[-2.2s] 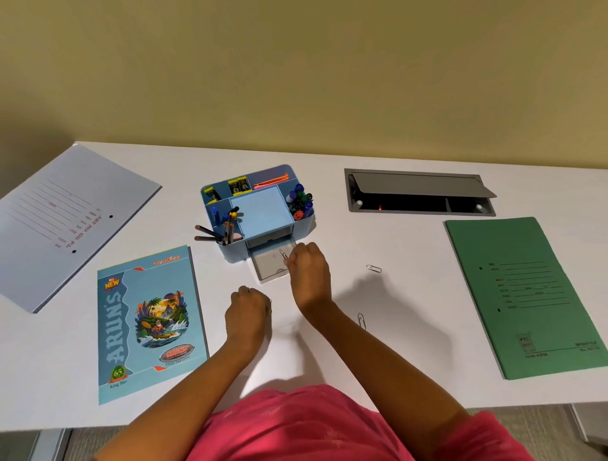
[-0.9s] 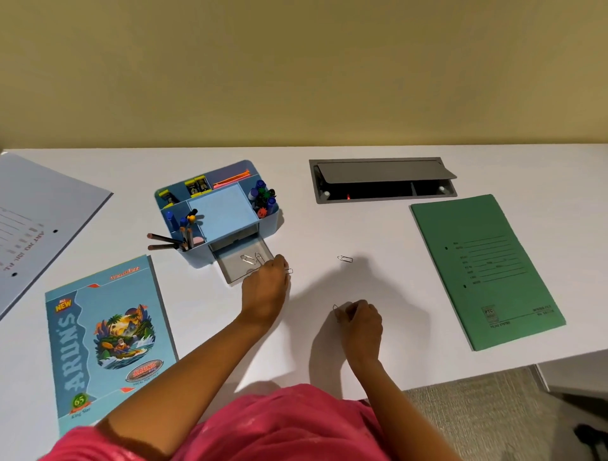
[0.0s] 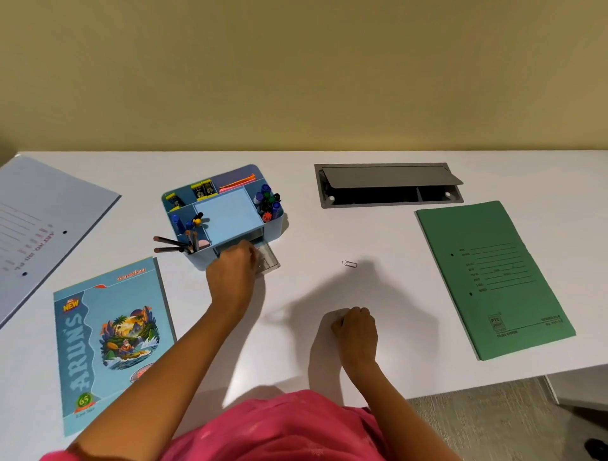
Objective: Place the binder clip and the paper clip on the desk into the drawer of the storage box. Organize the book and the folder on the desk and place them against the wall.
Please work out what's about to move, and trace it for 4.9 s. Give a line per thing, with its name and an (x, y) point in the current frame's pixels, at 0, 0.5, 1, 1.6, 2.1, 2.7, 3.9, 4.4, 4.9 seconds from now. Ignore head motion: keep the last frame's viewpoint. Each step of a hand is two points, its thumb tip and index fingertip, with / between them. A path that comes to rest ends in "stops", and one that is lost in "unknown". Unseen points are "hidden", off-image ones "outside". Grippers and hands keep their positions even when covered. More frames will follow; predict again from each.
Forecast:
blue desk organizer with drawer: (224, 216) (224, 216) (224, 216) (224, 216) (224, 216) (224, 216) (224, 215) (226, 214) (199, 189)
metal paper clip: (350, 263) (350, 263) (350, 263) (348, 265) (294, 262) (254, 263) hidden hidden hidden
metal paper clip: (302, 285) (278, 267) hidden hidden hidden hidden hidden hidden hidden
left hand: (249, 258)/(247, 255) (225, 275)/(218, 279) (226, 274)/(227, 289) (230, 275)/(229, 292) (229, 275)/(230, 300) (225, 276)/(239, 287) (169, 252)/(174, 236) (179, 241)/(184, 242) (141, 216)/(150, 211)
right hand: (349, 318)/(348, 322) (280, 272)/(284, 274) (305, 252)/(301, 256) (355, 278)/(349, 276) (302, 268)/(293, 265) (288, 276)/(288, 255) (288, 183)/(281, 180) (272, 193)/(275, 195) (250, 176)/(253, 180)

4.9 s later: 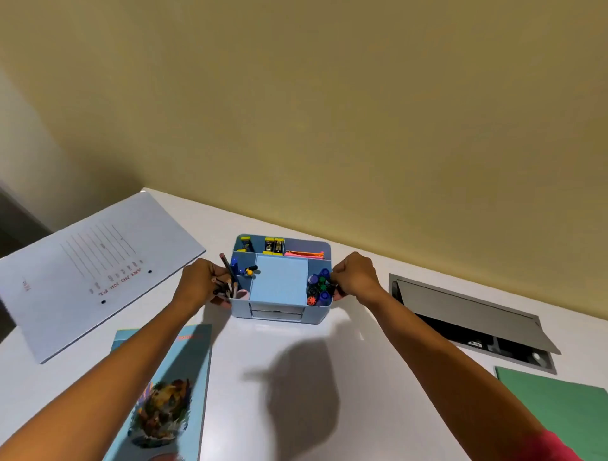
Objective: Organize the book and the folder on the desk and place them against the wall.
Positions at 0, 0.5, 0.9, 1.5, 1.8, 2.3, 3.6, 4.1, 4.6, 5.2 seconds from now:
blue desk organizer with drawer: (281, 278) (267, 242) (269, 239) (266, 229) stops
blue illustrated notebook: (163, 399) (163, 399) (163, 399) (163, 399) (163, 399) (162, 395) (329, 317) (337, 317) (335, 313) (341, 286)
left hand: (221, 287)/(232, 288) (209, 233)/(219, 236) (217, 233)/(225, 224) (209, 264)/(211, 262) (184, 342)/(194, 331) (146, 449)/(94, 435) (295, 335)/(289, 323) (311, 331)/(300, 325) (304, 361)/(302, 326) (311, 353)/(306, 312)
right hand: (331, 276)/(331, 281) (304, 242)/(308, 245) (307, 235)/(309, 241) (317, 270)/(315, 263) (289, 345)/(276, 337) (207, 436)/(203, 428) (359, 351)/(367, 348) (371, 344)/(376, 339) (347, 377)/(347, 349) (355, 338)/(353, 319)

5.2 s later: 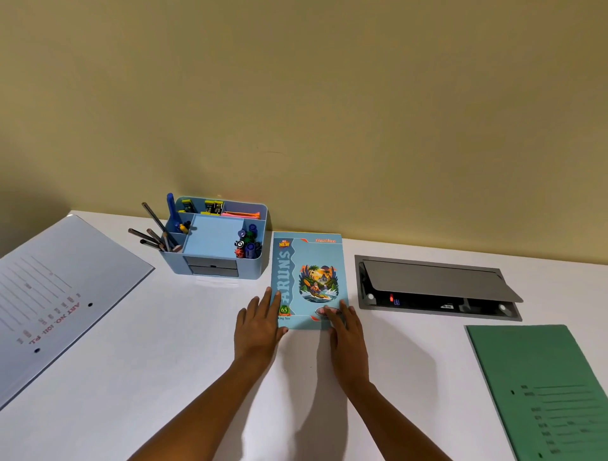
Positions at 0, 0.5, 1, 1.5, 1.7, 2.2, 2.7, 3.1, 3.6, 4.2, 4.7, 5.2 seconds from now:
green folder: (546, 393) (546, 393) (546, 393) (546, 393) (546, 393) outside outside outside (557, 330) (539, 327) (502, 266) (502, 266)
left hand: (286, 355)/(276, 313) (275, 360)/(261, 322) (281, 417)/(263, 400) (378, 411)/(365, 386) (450, 426)/(430, 404) (533, 439)/(505, 418) (562, 442)/(558, 422) (581, 360)/(573, 343) (543, 341)/(529, 328) (533, 328)/(522, 315) (512, 362)/(503, 353) (367, 411)/(372, 410)
right hand: (329, 330)/(325, 311) (343, 357)/(352, 327) (336, 435)/(344, 406) outside/(470, 448) outside outside outside outside outside outside (574, 379)/(581, 370) (432, 407)/(433, 395)

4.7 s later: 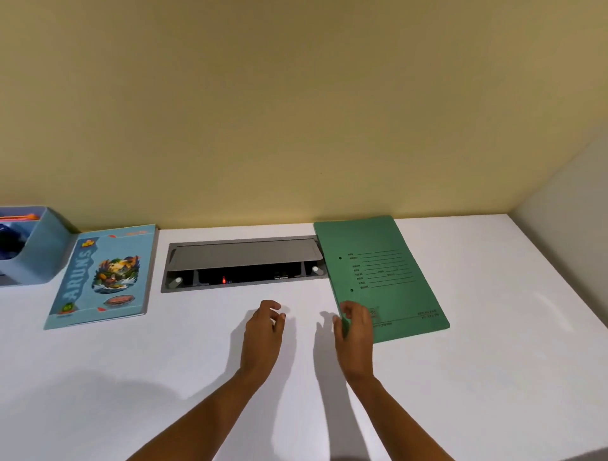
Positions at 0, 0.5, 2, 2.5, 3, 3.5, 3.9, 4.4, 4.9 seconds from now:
pale lavender folder: hidden hidden outside outside outside outside outside outside (145, 311)
left hand: (281, 313)/(278, 307) (102, 389)/(105, 387) outside outside outside outside outside outside (98, 323)/(93, 305)
right hand: (337, 317)/(341, 307) (170, 370)/(172, 358) outside outside outside (2, 206)/outside (94, 239)/(79, 234) (158, 268)/(163, 248) (253, 339)/(257, 311)

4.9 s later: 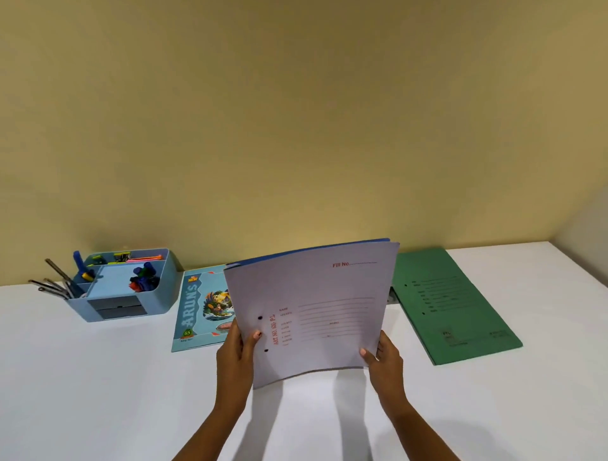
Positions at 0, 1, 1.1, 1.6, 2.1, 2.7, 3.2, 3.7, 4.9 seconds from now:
pale lavender folder: (312, 314) (430, 283) (445, 289) (440, 299) (438, 300) (439, 300) (437, 298) (442, 296) (443, 296)
left hand: (258, 331)/(253, 316) (404, 309)/(397, 294) (419, 314)/(412, 290) (425, 325)/(408, 298) (425, 325)/(403, 299) (430, 328)/(407, 301) (421, 322)/(400, 299) (451, 355)/(416, 314) (418, 346)/(404, 317)
right hand: (361, 351)/(364, 326) (490, 332)/(496, 318) (505, 332)/(509, 319) (505, 329)/(506, 314) (501, 323)/(513, 318) (486, 326)/(494, 319) (485, 326)/(495, 318) (484, 336)/(510, 333) (467, 349)/(489, 340)

